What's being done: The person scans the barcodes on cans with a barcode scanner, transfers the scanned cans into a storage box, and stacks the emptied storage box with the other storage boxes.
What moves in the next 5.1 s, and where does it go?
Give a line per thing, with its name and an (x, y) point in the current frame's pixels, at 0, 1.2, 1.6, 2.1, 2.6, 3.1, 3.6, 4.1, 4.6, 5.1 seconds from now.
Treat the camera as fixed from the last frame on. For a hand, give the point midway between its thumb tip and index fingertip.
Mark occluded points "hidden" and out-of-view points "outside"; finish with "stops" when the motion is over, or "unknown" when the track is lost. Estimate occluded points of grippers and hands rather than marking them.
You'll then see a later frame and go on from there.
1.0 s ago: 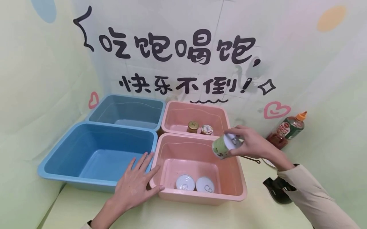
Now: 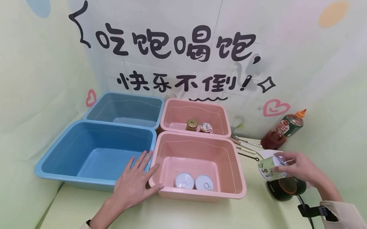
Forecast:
green-labelled can with pull-tab lid: (272, 168) (271, 157) (258, 129) (211, 111) (177, 106) (153, 109) (146, 114) (144, 118) (139, 119) (140, 121)
right hand: (276, 164) (274, 151) (259, 124) (212, 107) (176, 102) (152, 104) (144, 110) (141, 117) (137, 119) (140, 122)

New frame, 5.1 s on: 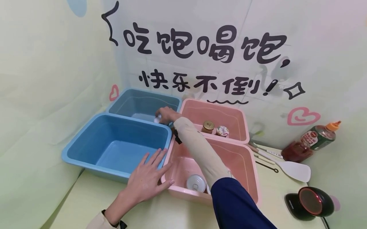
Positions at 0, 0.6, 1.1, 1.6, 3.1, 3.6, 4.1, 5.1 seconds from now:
green-labelled can with pull-tab lid: (158, 119) (158, 120) (159, 121) hidden hidden (165, 125) stops
right hand: (157, 120) (158, 120) (158, 120) (157, 119) (190, 142) (194, 170) (192, 183) (193, 189)

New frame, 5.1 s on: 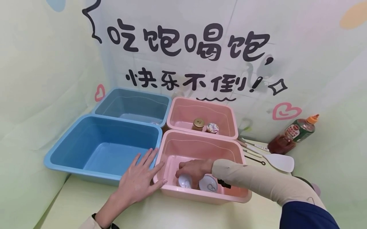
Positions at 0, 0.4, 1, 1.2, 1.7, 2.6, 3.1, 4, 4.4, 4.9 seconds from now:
yellow-labelled can with pull-tab lid: (185, 181) (185, 181) (185, 180) (184, 180) (184, 170) (197, 151) (206, 147) (257, 149) (263, 165) (257, 174)
right hand: (185, 187) (185, 185) (184, 186) (183, 184) (183, 171) (198, 151) (208, 146) (260, 150) (265, 166) (257, 177)

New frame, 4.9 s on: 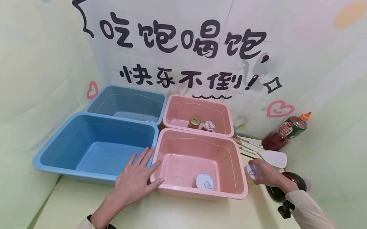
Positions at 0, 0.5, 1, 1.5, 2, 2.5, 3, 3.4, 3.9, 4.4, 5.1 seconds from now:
yellow-labelled can with pull-tab lid: (252, 171) (248, 175) (250, 174) (249, 176) (248, 175) (249, 175) (247, 174) (251, 173) (258, 170) (274, 172) (279, 176)
right hand: (253, 174) (248, 179) (247, 172) (248, 174) (246, 179) (246, 175) (247, 174) (249, 174) (259, 169) (277, 167) (282, 170)

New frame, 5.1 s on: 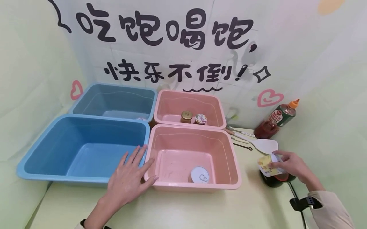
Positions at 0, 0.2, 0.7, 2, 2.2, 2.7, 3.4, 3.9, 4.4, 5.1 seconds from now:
yellow-labelled can with pull-tab lid: (271, 165) (272, 166) (272, 168) (269, 170) (269, 170) (272, 152) (216, 98) (160, 93) (137, 99) (124, 105)
right hand: (274, 159) (275, 160) (274, 165) (269, 167) (269, 167) (271, 149) (216, 96) (159, 90) (134, 93) (121, 99)

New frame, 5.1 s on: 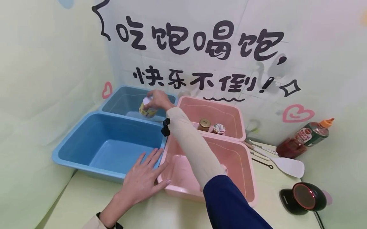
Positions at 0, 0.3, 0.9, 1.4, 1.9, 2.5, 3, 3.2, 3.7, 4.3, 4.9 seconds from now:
yellow-labelled can with pull-tab lid: (148, 107) (145, 108) (141, 111) (140, 112) (139, 113) (139, 115) (140, 115) (140, 116) hidden hidden hidden
right hand: (145, 101) (142, 103) (139, 108) (138, 110) (137, 111) (138, 113) (139, 115) (140, 116) (144, 118) (146, 107) (157, 103)

